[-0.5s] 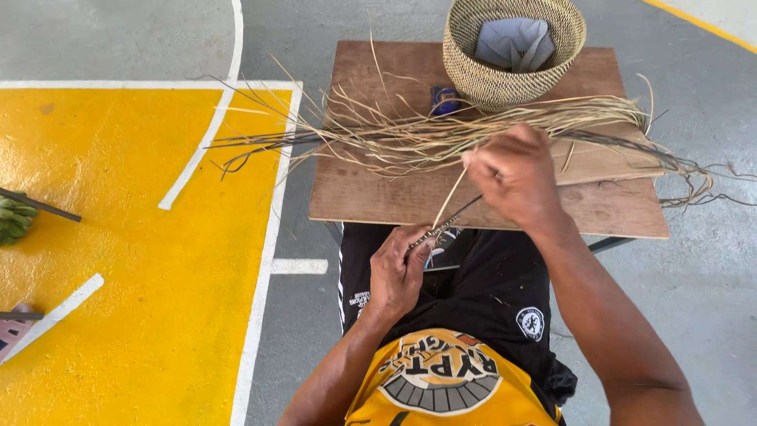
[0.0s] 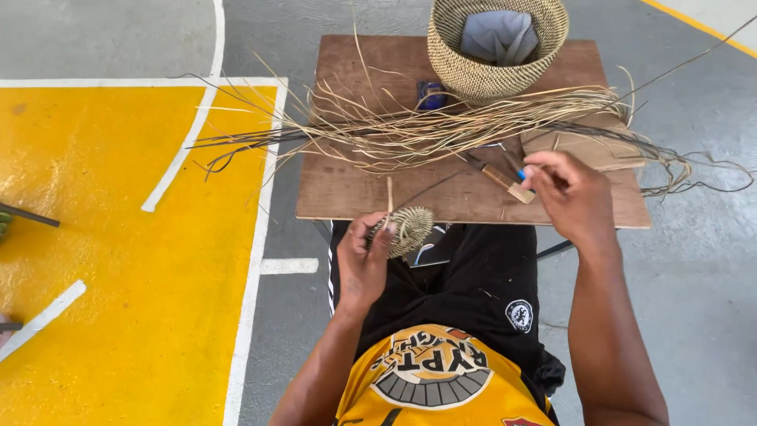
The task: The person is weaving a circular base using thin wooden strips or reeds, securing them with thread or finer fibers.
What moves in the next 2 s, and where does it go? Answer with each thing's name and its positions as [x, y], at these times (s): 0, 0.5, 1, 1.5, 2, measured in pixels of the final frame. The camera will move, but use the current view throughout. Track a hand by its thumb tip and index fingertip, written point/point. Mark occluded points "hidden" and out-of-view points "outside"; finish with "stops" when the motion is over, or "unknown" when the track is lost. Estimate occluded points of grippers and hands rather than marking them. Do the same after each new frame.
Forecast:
blue-handled awl: [518, 170] [512, 165] [420, 237] stops
pale weaving reed strand: [390, 196] [383, 195] [408, 187] stops
right hand: [521, 179]/[522, 163] [510, 174]/[515, 157] [429, 252]/[419, 223] [426, 255]/[417, 228] [426, 258]/[419, 230]

